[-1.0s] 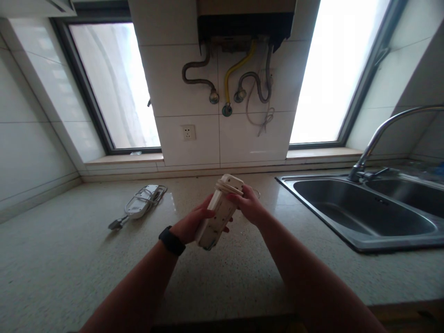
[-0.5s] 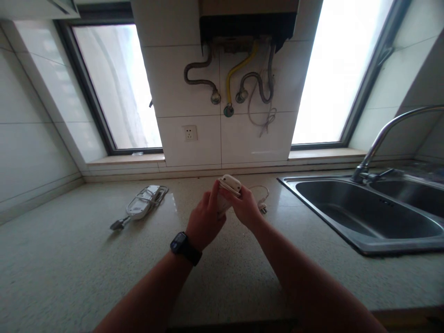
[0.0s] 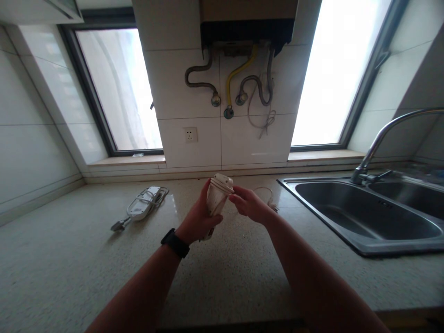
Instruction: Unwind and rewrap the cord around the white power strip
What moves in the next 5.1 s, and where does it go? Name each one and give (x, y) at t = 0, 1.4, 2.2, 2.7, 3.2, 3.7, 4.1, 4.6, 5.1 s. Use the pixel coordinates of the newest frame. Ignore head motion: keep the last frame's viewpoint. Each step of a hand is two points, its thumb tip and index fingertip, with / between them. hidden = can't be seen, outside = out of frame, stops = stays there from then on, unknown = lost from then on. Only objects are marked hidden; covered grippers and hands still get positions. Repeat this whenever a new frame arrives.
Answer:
white power strip with cord: (216, 203) (218, 212) (213, 201) (216, 214) (214, 216) (222, 200) (208, 198) (207, 210) (211, 215)
right hand: (228, 196)/(224, 197) (227, 198)/(230, 188) (223, 197)/(224, 184) (234, 205)/(223, 188) (228, 198)/(229, 200) (222, 193)/(227, 193) (220, 200)/(216, 190) (230, 199)/(235, 203) (226, 203)/(224, 188)

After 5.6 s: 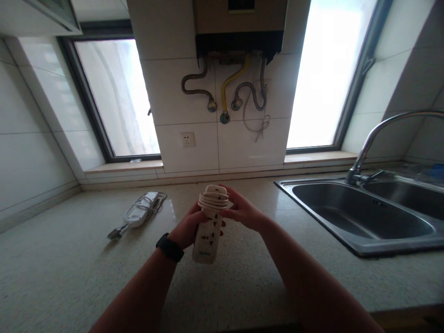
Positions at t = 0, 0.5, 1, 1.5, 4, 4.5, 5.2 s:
white power strip with cord: (210, 224) (213, 203) (198, 198) (198, 200) (215, 252) (204, 249) (204, 244)
left hand: (209, 220)/(217, 201) (223, 215)/(203, 185) (209, 202)/(192, 183) (207, 203)/(192, 183) unknown
right hand: (220, 214)/(217, 189) (211, 207)/(217, 186) (210, 207)/(213, 201) (209, 213)/(215, 215) (221, 221)/(215, 214) (213, 226)/(204, 213) (219, 223)/(205, 205)

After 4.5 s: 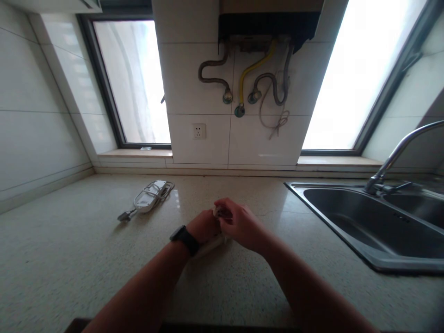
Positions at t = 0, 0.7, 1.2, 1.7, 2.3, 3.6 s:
white power strip with cord: (212, 242) (211, 237) (214, 229) (217, 228) (223, 224) (216, 220)
right hand: (221, 221)/(214, 207) (228, 219)/(215, 199) (227, 208)/(218, 206) (230, 208)/(222, 205) (231, 203)/(224, 200) (234, 205)/(230, 209)

